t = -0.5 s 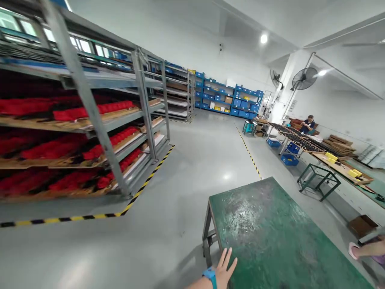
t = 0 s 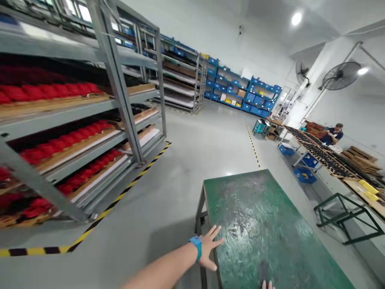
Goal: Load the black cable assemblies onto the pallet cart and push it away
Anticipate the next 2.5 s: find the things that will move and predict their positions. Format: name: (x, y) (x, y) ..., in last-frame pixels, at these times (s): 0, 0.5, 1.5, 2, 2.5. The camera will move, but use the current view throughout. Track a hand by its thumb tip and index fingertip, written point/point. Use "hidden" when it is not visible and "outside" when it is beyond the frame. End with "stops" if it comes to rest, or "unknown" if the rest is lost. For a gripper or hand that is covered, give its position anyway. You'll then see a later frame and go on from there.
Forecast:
green-topped metal cart: (265, 229) (249, 163) (241, 125) (239, 117) (237, 111)
left hand: (215, 279)/(226, 240) (221, 171)/(228, 164) (225, 126)/(228, 125) (226, 117)/(228, 117) (224, 111)/(227, 111)

